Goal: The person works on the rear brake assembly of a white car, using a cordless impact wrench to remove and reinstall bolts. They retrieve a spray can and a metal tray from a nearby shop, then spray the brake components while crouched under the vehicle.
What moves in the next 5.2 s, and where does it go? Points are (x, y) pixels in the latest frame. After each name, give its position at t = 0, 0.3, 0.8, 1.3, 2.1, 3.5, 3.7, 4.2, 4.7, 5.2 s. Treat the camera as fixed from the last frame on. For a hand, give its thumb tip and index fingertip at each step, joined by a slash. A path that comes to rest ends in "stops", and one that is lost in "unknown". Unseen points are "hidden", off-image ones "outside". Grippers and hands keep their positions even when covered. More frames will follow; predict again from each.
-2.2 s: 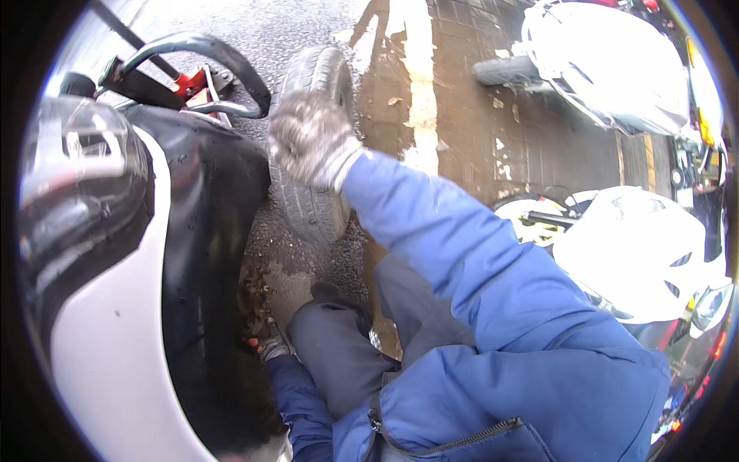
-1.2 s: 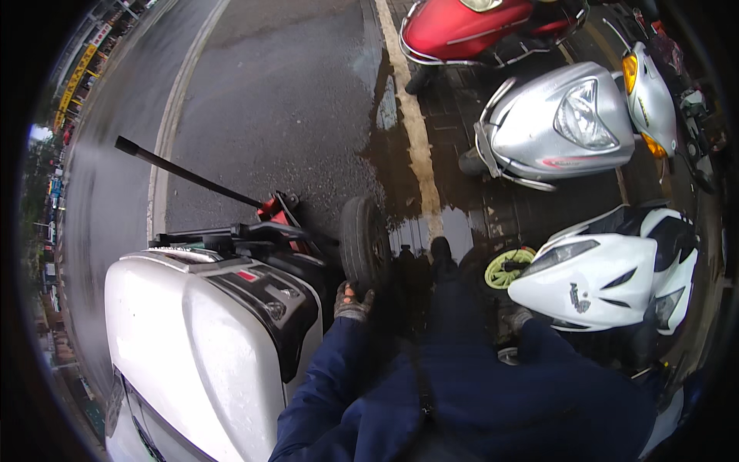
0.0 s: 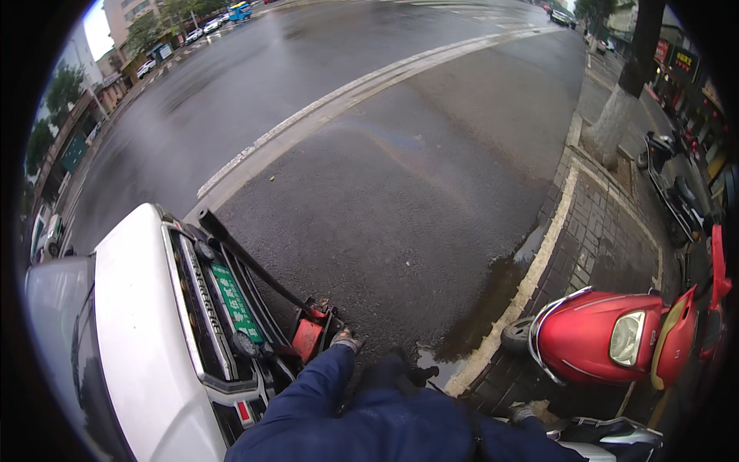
left hand: (363, 339)/(347, 330) (366, 264)/(356, 259) (404, 221)/(395, 220) (539, 159)/(535, 157) (631, 211)/(629, 209) (699, 284)/(698, 284) (697, 294)/(696, 293) (695, 327)/(694, 328) unknown
right hand: (504, 408)/(506, 404) (504, 345)/(504, 350) (547, 239)/(546, 246) (576, 287)/(569, 298) (659, 266)/(655, 272) (688, 324)/(686, 325) (689, 336)/(686, 338) unknown

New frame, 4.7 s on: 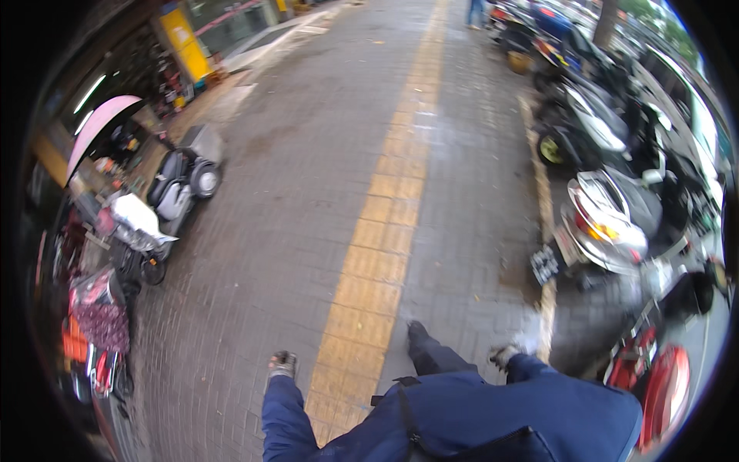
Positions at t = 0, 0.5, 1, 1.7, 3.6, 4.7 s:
left hand: (292, 361)/(285, 357) (289, 328)/(289, 336) (234, 200)/(232, 206) (219, 165)/(218, 173) (182, 124)/(182, 126) (162, 117)/(162, 118)
right hand: (487, 358)/(493, 360) (394, 200)/(399, 203) (350, 171)/(353, 174) (288, 113)/(291, 114) (205, 93)/(206, 94) (181, 92)/(183, 91)

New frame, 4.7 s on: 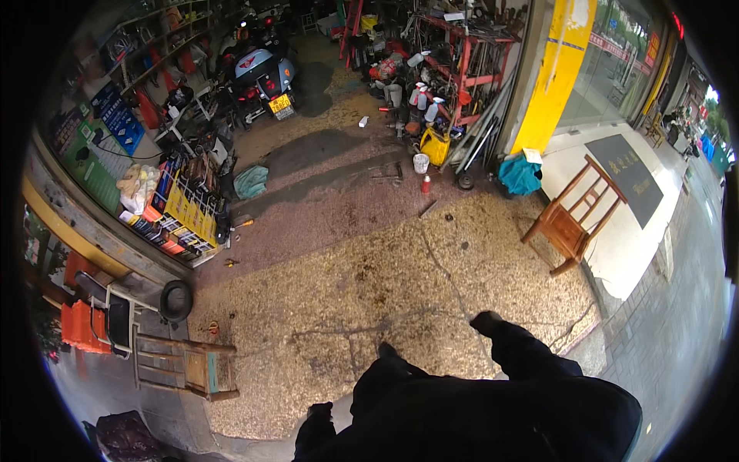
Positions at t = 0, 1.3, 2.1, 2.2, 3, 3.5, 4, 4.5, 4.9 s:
red spray can with straw: (426, 185) (426, 185) (402, 178) (399, 174) (444, 160) (474, 171) (460, 108) (398, 77) (357, 71)
left hand: (330, 401)/(329, 406) (285, 220)/(283, 219) (309, 171)/(309, 170) (318, 167)/(319, 166) (419, 176)/(439, 173) (455, 184)/(472, 192) (448, 139)/(456, 131) (390, 99)/(394, 90) (360, 84)/(364, 86)
right hand: (470, 328)/(476, 329) (418, 173)/(430, 172) (405, 179)/(412, 181) (401, 176)/(408, 179) (440, 144)/(471, 157) (465, 160)/(496, 174) (464, 111)/(487, 103) (398, 80)/(416, 68) (355, 64)/(363, 57)

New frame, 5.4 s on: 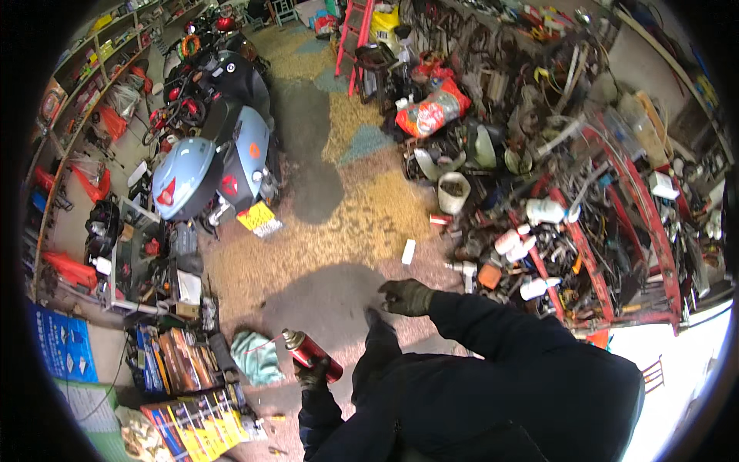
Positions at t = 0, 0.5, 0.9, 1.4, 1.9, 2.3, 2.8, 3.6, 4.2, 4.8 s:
red spray can with straw: (312, 355) (284, 186) (282, 123) (300, 67) (313, 60) (316, 59) (324, 57) (322, 49) (321, 57) (305, 96)
oily metal tray: (374, 55) (374, 55) (374, 55) (374, 55) (374, 55) (374, 55) (374, 55) (374, 55) (373, 55) (346, 53)
left hand: (326, 361)/(299, 348) (294, 192)/(281, 181) (291, 125)/(282, 122) (306, 70)/(301, 67) (321, 60)/(312, 62) (323, 59)/(316, 60) (329, 55)/(323, 59) (326, 49)/(322, 51) (328, 54)/(320, 59) (315, 92)/(303, 98)
right hand: (384, 309)/(382, 290) (407, 215)/(417, 216) (377, 122)/(386, 124) (389, 78)/(396, 79) (393, 37)/(399, 37) (397, 37)/(401, 35) (409, 28)/(412, 28) (400, 76)/(404, 80) (397, 73)/(399, 77) (378, 56)/(379, 56)

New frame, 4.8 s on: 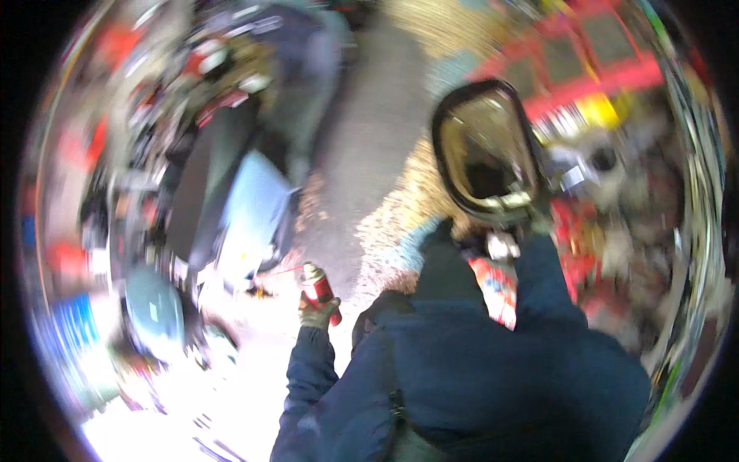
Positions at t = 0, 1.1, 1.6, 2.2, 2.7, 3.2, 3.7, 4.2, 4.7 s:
red spray can with straw: (320, 291) (361, 440) outside outside outside outside outside outside outside
oily metal tray: (488, 152) (243, 438) outside outside outside outside outside stops
small cleaning brush: hidden (211, 413) (218, 450) (215, 461) outside outside outside outside outside
left hand: (338, 302)/(317, 287) (352, 434)/(365, 438) outside outside outside outside outside outside outside
right hand: (526, 209)/(529, 204) (223, 415)/(222, 413) (227, 451)/(227, 451) outside/(223, 461) outside outside outside outside outside

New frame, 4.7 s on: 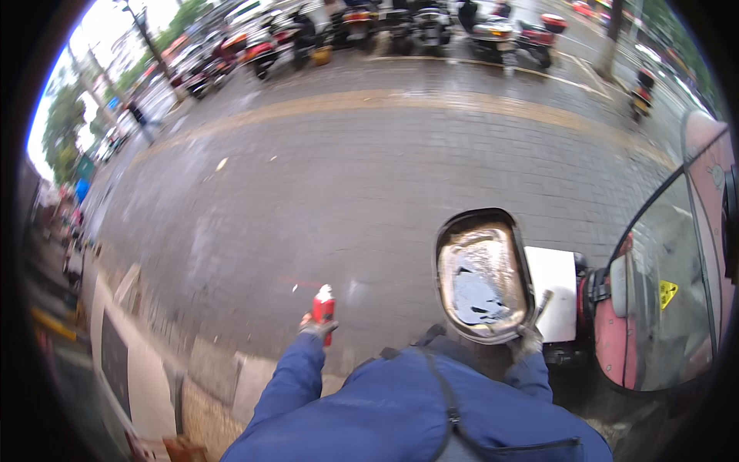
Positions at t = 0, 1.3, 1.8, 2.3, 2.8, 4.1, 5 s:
red spray can with straw: (323, 311) (463, 106) (529, 74) (526, 71) (553, 56) (568, 50) (546, 33)
oily metal tray: (484, 276) (561, 113) (584, 107) (588, 84) (593, 74) (586, 53) (557, 34)
small cleaning brush: (542, 307) (587, 133) (603, 118) (605, 93) (607, 81) (599, 57) (569, 36)
left hand: (338, 330)/(318, 319) (471, 110)/(457, 107) (532, 77)/(525, 74) (531, 73)/(521, 71) (555, 58)/(551, 56) (571, 51)/(565, 50) (550, 34)/(545, 34)
right hand: (520, 329)/(522, 318) (577, 132)/(579, 135) (592, 117)/(594, 120) (599, 92)/(600, 95) (601, 80)/(602, 82) (597, 58)/(596, 59) (568, 37)/(568, 38)

